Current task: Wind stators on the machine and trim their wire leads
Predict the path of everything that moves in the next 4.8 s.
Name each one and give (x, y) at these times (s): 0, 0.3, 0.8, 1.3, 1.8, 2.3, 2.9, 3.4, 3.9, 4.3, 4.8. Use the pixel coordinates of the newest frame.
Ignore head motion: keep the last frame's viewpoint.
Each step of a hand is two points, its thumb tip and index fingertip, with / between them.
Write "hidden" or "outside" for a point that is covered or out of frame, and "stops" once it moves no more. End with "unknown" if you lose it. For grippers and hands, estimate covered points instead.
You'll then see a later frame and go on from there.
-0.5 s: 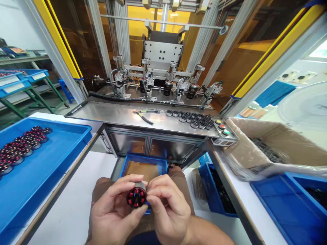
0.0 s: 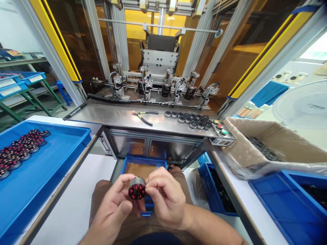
round stator with red windings: (137, 189) (137, 184) (138, 193) (138, 188) (138, 191) (138, 194) (140, 193) (142, 192) (139, 196) (133, 196) (131, 208)
left hand: (127, 201)/(138, 182) (122, 196)/(138, 179) (122, 202)/(135, 180) (137, 201)/(137, 186) (143, 200)/(126, 185) (138, 206)/(126, 198) (138, 199)/(142, 185) (139, 199)/(142, 184) (119, 219)/(122, 183) (128, 203)/(140, 191) (119, 192)/(140, 212)
right hand: (150, 188)/(146, 193) (150, 186)/(147, 192) (151, 192)/(147, 194) (151, 186)/(149, 193) (145, 181)/(146, 192) (147, 180)/(148, 190) (153, 206)/(151, 188) (150, 202)/(148, 190) (152, 186)/(147, 194) (147, 194)/(141, 200) (144, 196)/(137, 203)

